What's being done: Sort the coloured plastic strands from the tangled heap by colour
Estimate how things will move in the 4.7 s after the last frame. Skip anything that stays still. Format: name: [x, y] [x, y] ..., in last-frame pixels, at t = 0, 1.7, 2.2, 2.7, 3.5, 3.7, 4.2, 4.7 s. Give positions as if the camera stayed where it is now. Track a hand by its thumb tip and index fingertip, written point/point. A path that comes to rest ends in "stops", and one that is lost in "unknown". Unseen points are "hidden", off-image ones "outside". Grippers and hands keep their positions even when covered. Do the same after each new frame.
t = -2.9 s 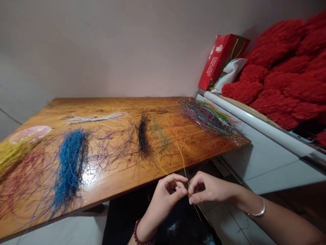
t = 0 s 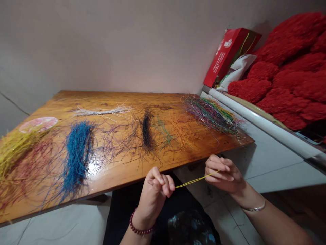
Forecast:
yellow plastic strands: [192, 182] outside outside outside hidden hidden hidden hidden
left hand: [157, 181]/[162, 187] outside unknown
right hand: [220, 161]/[220, 170] [168, 116]/[164, 119] [168, 117]/[166, 117] [167, 115]/[165, 117] [168, 113]/[166, 117] stops

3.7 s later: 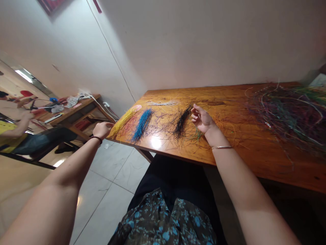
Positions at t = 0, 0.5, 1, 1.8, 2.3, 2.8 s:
left hand: [113, 128]/[114, 126] [111, 132]/[110, 132] [122, 144]/[121, 147] [121, 142]/[122, 146] [110, 134]/[113, 137] [115, 130]/[112, 133]

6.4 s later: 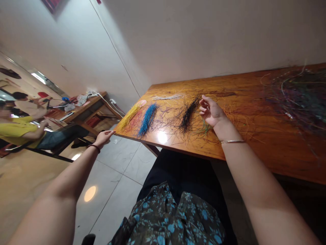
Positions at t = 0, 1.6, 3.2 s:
left hand: [116, 132]/[114, 133] [159, 146]/[164, 148] [231, 189]/[234, 192]
right hand: [202, 96]/[203, 101] [204, 92]/[204, 97] outside

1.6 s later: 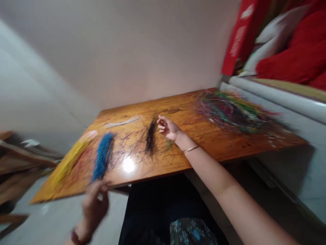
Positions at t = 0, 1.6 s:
left hand: [129, 186]/[136, 184] [206, 190]/[209, 192]
right hand: [159, 116]/[161, 120] [229, 109]/[230, 111]

